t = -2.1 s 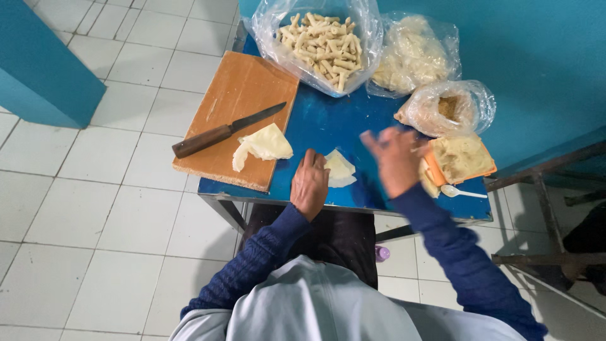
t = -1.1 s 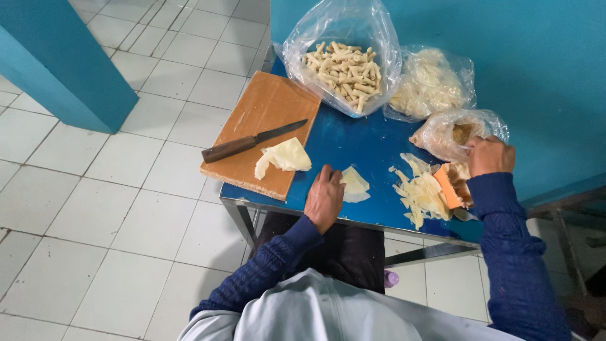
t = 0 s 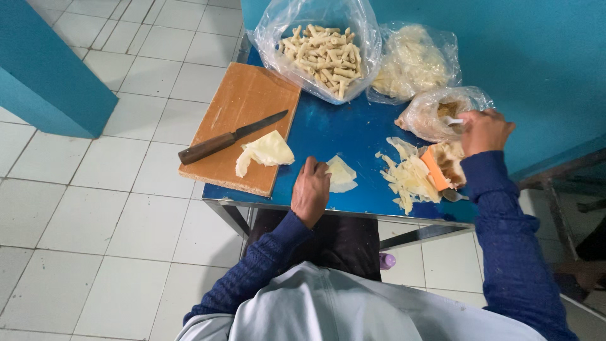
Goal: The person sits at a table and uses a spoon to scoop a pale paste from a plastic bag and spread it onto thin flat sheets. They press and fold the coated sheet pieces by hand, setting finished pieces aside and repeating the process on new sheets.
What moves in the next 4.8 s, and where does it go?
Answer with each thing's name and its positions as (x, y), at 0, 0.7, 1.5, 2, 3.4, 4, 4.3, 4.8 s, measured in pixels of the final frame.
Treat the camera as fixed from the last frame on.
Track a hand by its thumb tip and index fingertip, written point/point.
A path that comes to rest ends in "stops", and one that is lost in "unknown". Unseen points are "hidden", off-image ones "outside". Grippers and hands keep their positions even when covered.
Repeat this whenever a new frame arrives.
white plastic spoon: (454, 121) (460, 117) (354, 176) (360, 184) (451, 121) stops
left hand: (328, 175)/(326, 169) (322, 181)/(319, 161) (323, 177)/(319, 156) (327, 175)/(323, 153) (332, 192)/(334, 174) (334, 174)/(333, 171) (333, 183)/(332, 179) (332, 172)/(331, 173)
right hand: (464, 115)/(454, 114) (480, 116)/(474, 110) (371, 182)/(362, 175) (378, 189)/(366, 181) (349, 190)/(343, 183) (340, 171)/(341, 169) (341, 184)/(339, 177) (339, 178)/(341, 175)

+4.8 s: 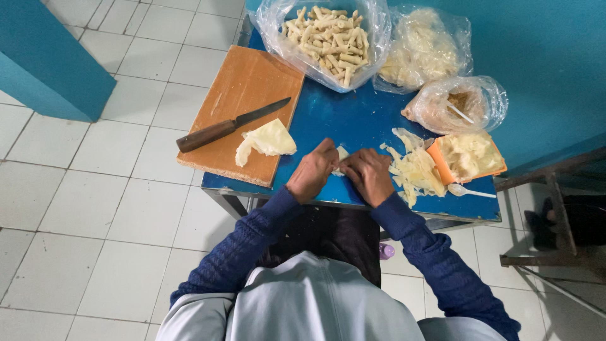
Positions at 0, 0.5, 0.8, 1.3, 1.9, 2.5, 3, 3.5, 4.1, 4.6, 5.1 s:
thin pale pastry sheet: (340, 161) (339, 160) (338, 158) (342, 160) (343, 166) (348, 189) (346, 187) (340, 176) hidden hidden hidden
thin pale pastry sheet: hidden hidden hidden hidden hidden (341, 161) (341, 161) (341, 161) (341, 161) (344, 169) (338, 174)
left hand: (334, 162)/(333, 163) (332, 171)/(332, 161) (330, 169)/(330, 157) (334, 166)/(332, 160) (331, 169)/(332, 158) (348, 196)/(346, 189) (343, 194)/(343, 186) (331, 160)/(324, 150) (333, 161)/(325, 152) (339, 169)/(335, 157) (321, 176)/(322, 153)
right hand: (341, 168)/(344, 166) (342, 166)/(343, 163) (343, 170)/(343, 162) (351, 172)/(352, 166) (357, 182)/(359, 178) (355, 192)/(353, 188) (356, 193)/(354, 186) (362, 186)/(342, 168) (388, 73)/(387, 54) (480, 111)/(476, 109) (474, 104)/(472, 104)

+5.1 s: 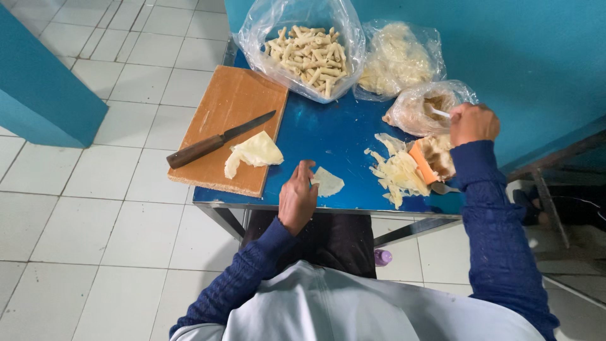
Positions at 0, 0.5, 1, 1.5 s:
white plastic spoon: (441, 113) (452, 113) (405, 152) (350, 187)
right hand: (452, 107)/(450, 107) (473, 116)/(470, 115) (430, 162)/(422, 155) (373, 191)/(369, 185)

